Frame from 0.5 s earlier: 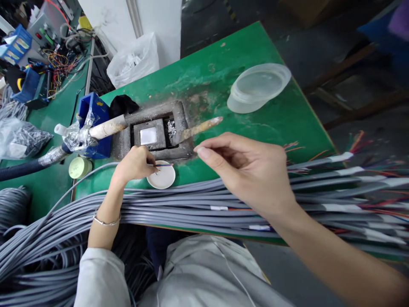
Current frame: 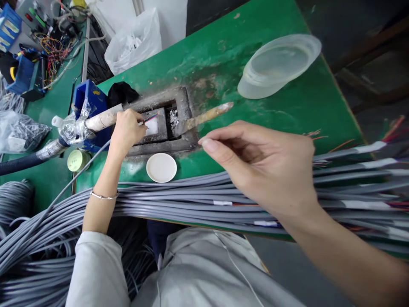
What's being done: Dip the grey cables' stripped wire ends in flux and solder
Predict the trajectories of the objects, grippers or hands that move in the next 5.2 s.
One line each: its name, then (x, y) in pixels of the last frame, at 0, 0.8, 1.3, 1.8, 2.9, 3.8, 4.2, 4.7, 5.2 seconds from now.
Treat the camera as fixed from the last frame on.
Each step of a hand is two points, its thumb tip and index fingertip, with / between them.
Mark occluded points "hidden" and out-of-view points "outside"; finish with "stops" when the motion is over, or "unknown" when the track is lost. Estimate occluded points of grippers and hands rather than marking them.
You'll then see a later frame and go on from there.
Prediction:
grey cable with stripped coloured wire ends: (101, 150) (106, 148) (100, 163) (82, 196) (105, 194) (111, 190) (112, 187) (109, 188) (106, 189)
left hand: (141, 128)/(143, 127) (148, 127)/(151, 125) (154, 128)/(149, 134) (171, 152)/(158, 158) (176, 147)/(173, 156) (187, 157)/(176, 168) (185, 154)/(178, 165) (181, 154)/(175, 163) (176, 153)/(172, 162)
right hand: (202, 142)/(200, 150) (205, 141)/(201, 150) (204, 141)/(203, 149) (198, 146)/(197, 153) (181, 157)/(182, 162) (191, 147)/(183, 152) (210, 133)/(204, 144) (195, 145)/(190, 156) (202, 137)/(196, 153)

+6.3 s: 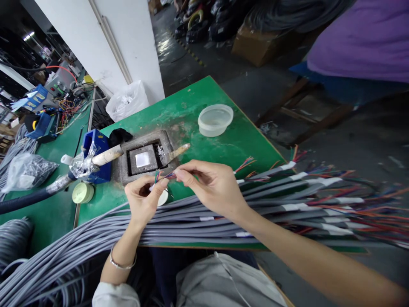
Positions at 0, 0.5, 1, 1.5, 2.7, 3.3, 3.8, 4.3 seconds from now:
grey cable with stripped coloured wire ends: (118, 207) (115, 208) (115, 208) (103, 212) (111, 210) stops
left hand: (168, 179)/(167, 182) (163, 179)/(162, 182) (162, 179)/(162, 182) (159, 180)/(157, 185) (164, 183)/(161, 188) (168, 183)/(167, 187) (162, 181)/(160, 187) (164, 181)/(162, 187)
right hand: (175, 171)/(174, 180) (175, 172)/(174, 179) (178, 172)/(177, 179) (178, 168)/(176, 172) (179, 166)/(177, 179) (172, 174)/(172, 180) (182, 163)/(182, 170) (173, 177)/(172, 183)

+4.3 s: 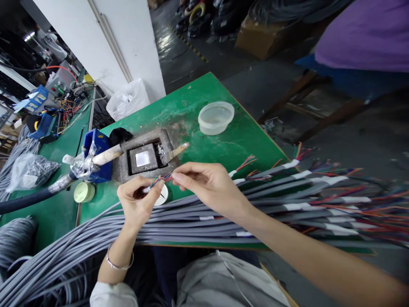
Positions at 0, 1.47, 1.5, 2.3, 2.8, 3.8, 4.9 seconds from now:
grey cable with stripped coloured wire ends: (111, 208) (104, 195) (105, 194) (109, 190) (105, 179) (111, 175) (114, 201)
left hand: (163, 181)/(161, 187) (152, 188)/(151, 191) (152, 188)/(151, 191) (153, 188)/(153, 191) (139, 160)/(140, 160) (144, 158)/(143, 158) (169, 176)/(162, 168)
right hand: (171, 177)/(171, 183) (179, 170)/(179, 176) (179, 170)/(179, 176) (179, 172)/(180, 180) (184, 170)/(183, 179) (186, 166)/(184, 177) (172, 174)/(164, 169)

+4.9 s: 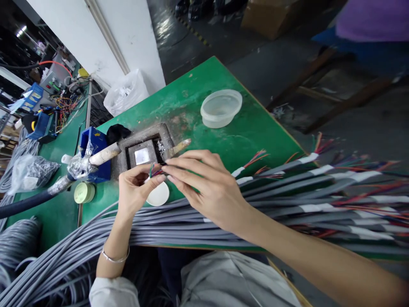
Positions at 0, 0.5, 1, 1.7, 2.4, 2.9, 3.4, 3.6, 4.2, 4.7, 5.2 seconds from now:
left hand: (168, 178)/(160, 169) (174, 179)/(172, 180) (168, 180)/(170, 180) (164, 178)/(167, 177) (157, 174)/(162, 175) (161, 176)/(163, 174) (165, 179)/(169, 180) (165, 178)/(169, 182) (173, 185)/(175, 191) (165, 182)/(166, 186) (166, 180)/(165, 187)
right hand: (171, 176)/(161, 171) (172, 172)/(171, 174) (174, 171)/(174, 175) (174, 167)/(176, 177) (164, 185)/(162, 191) (170, 178)/(170, 184) (174, 175)/(172, 182) (174, 176)/(171, 182) (172, 175)/(168, 177) (173, 171)/(172, 178) (171, 173)/(166, 172)

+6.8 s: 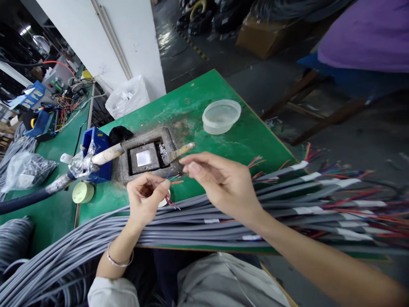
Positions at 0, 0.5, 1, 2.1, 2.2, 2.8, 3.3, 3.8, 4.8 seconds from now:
grey cable with stripped coloured wire ends: (119, 210) (116, 211) (113, 217) (105, 218) (107, 217) (104, 220) (95, 203) (106, 198) (103, 190)
left hand: (171, 180)/(167, 188) (175, 180)/(171, 187) (168, 179)/(166, 189) (165, 188)/(163, 196) (166, 188)/(163, 197) (165, 191)/(162, 198) (151, 195)/(152, 199) (155, 190)/(157, 194) (143, 159)/(142, 160)
right hand: (185, 167)/(179, 169) (186, 167)/(184, 174) (178, 177)/(177, 182) (184, 176)/(185, 187) (183, 176)/(181, 184) (184, 170)/(184, 178) (185, 171)/(184, 178) (186, 174)/(183, 183) (190, 168)/(189, 179)

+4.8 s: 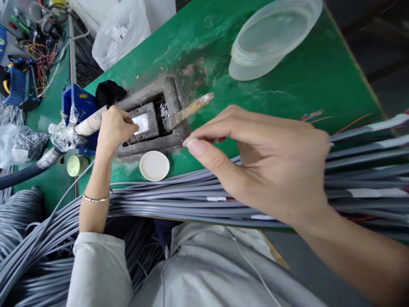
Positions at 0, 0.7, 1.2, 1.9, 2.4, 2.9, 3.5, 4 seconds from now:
grey cable with stripped coloured wire ends: (88, 168) (96, 160) (83, 183) (77, 212) (82, 183) (95, 161) (97, 161) (69, 204)
left hand: (133, 127)/(133, 128) (138, 123)/(138, 122) (148, 134)/(146, 140) (150, 164)/(151, 170) (136, 139)/(139, 143) (132, 125)/(138, 125) (135, 123)/(140, 123) (142, 150)/(142, 158)
right hand: (189, 139)/(187, 156) (192, 133)/(197, 151) (204, 127)/(201, 144) (184, 143)/(182, 154) (186, 142)/(183, 152) (195, 135)/(189, 149) (201, 131)/(195, 148) (189, 135)/(187, 145)

